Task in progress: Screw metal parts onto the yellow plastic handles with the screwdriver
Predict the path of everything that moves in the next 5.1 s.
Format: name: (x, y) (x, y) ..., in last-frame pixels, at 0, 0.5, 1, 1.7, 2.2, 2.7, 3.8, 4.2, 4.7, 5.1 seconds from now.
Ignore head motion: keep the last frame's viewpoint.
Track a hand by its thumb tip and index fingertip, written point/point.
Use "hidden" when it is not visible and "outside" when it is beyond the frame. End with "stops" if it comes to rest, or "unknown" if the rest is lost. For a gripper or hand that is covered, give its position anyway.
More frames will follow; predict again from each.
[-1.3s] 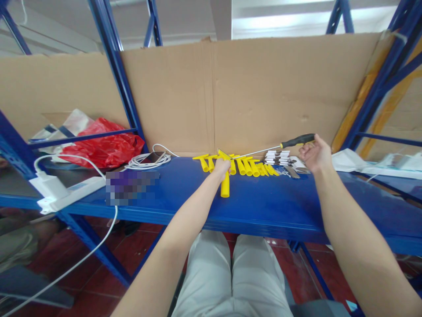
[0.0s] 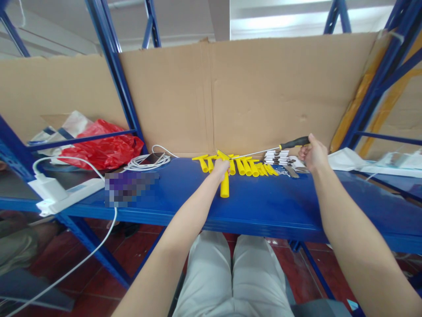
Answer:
black and yellow screwdriver: (284, 146) (281, 144) (282, 146) (281, 146) (280, 146) (282, 147) (284, 146) (281, 144) (284, 144) (293, 151)

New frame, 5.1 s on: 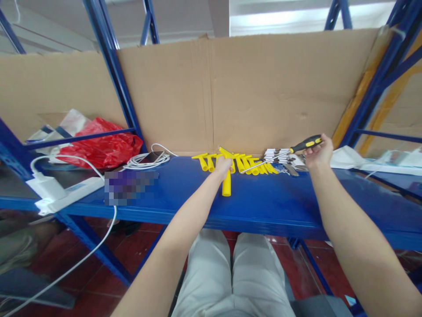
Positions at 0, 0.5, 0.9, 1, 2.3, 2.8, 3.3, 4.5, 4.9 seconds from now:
black and yellow screwdriver: (293, 150) (282, 152) (264, 159) (256, 163) (245, 173) stops
left hand: (234, 161)/(233, 158) (234, 161)/(233, 158) (234, 162)/(232, 159) (234, 162)/(232, 159) (236, 170)/(243, 161) (236, 173)/(245, 163) stops
right hand: (320, 137)/(322, 142) (306, 134)/(313, 144) (273, 149)/(281, 152) (269, 154)/(276, 156) (261, 171)/(262, 170) (288, 173)/(284, 173) (282, 171)/(278, 172) (278, 174)/(277, 174) (279, 172)/(278, 174)

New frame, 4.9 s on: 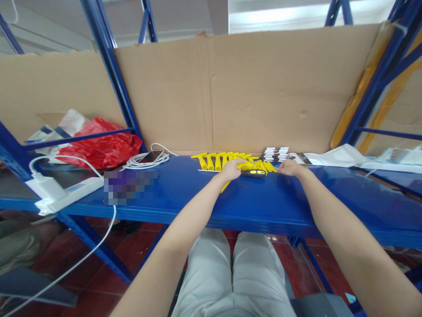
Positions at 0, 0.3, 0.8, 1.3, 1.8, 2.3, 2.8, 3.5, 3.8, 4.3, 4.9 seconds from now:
yellow T-shaped plastic handle: (234, 174) (237, 167) (242, 162) (242, 162) (243, 162) (239, 162) (237, 164) (235, 169) (236, 169) (238, 169) (242, 174)
left hand: (238, 170)/(247, 162) (240, 167)/(247, 160) (242, 167)/(251, 161) (241, 168)/(251, 161) (243, 168)/(253, 161) (239, 163)/(247, 155) (237, 163)/(245, 150) (243, 158)/(236, 148) (245, 157)/(237, 148) (245, 161)/(241, 151) (252, 167)/(253, 155)
right hand: (279, 171)/(277, 173) (257, 157)/(257, 159) (253, 159)/(253, 161) (253, 160)/(254, 162) (251, 159)/(255, 157) (253, 159)/(256, 161) (262, 150)/(261, 155) (291, 171)/(289, 170) (290, 171)/(287, 169) (275, 161)/(273, 164) (253, 155)/(256, 159)

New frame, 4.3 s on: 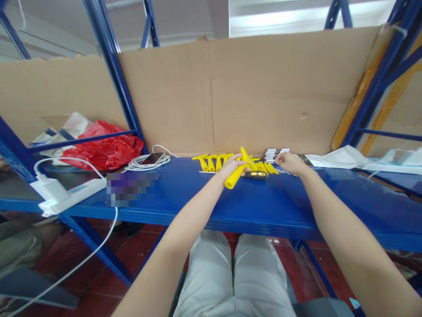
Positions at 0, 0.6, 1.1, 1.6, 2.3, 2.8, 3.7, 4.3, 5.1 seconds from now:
black and yellow screwdriver: (246, 174) (246, 174) (246, 174) (246, 174) (246, 174) (244, 173) (277, 152) (285, 149) (294, 145)
thin metal strip: hidden (254, 154) (252, 154) (252, 154) (241, 149) hidden hidden hidden hidden
left hand: (245, 162)/(242, 152) (253, 168)/(254, 156) (252, 171)/(252, 157) (253, 171)/(251, 157) (244, 164)/(239, 151) (237, 162)/(231, 152) (238, 165)/(233, 155) (240, 165)/(235, 156) (242, 167)/(238, 157)
right hand: (276, 162)/(274, 165) (253, 156)/(257, 160) (252, 158)/(256, 161) (250, 156)/(255, 156) (255, 153)/(260, 158) (255, 180)/(260, 177) (299, 134)/(297, 141) unknown

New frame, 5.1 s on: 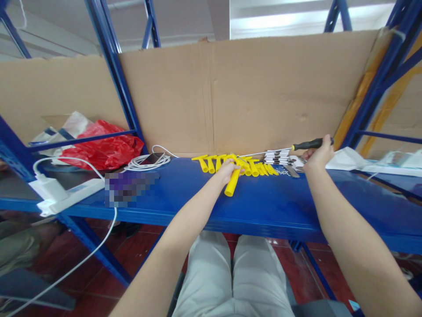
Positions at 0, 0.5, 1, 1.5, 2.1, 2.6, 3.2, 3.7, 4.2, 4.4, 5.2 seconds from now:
black and yellow screwdriver: (294, 147) (294, 148) (295, 148) (293, 146) (294, 146) (290, 145) (283, 145) stops
yellow T-shaped plastic handle: (234, 176) (234, 175) (234, 176) (234, 175) (231, 176) (229, 175) (225, 173) stops
left hand: (242, 168)/(237, 158) (241, 168)/(237, 158) (242, 167)/(237, 158) (241, 165)/(236, 157) (239, 167)/(235, 156) (237, 166)/(234, 157) (231, 163)/(226, 152) (228, 162)/(223, 152) (230, 159)/(225, 151) (228, 162)/(224, 152) (227, 163)/(224, 152)
right hand: (328, 138)/(322, 142) (327, 137)/(323, 143) (329, 138)/(323, 143) (327, 137)/(322, 141) (325, 135)/(320, 140) (326, 134)/(312, 139) (312, 137)/(313, 140) (306, 136)/(304, 143) (308, 129)/(306, 140) (309, 129)/(311, 143) (310, 133)/(308, 137)

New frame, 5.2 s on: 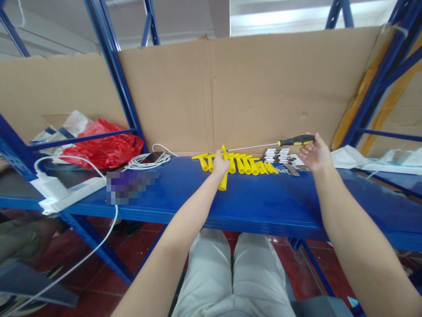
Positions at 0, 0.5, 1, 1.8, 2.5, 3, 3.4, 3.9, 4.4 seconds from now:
right hand: (311, 131)/(309, 135) (310, 132)/(311, 142) (305, 130)/(309, 142) (303, 131)/(307, 143) (304, 131)/(307, 143) (308, 129)/(312, 145) (307, 131)/(310, 142) (310, 135)/(313, 144) (307, 129)/(308, 142)

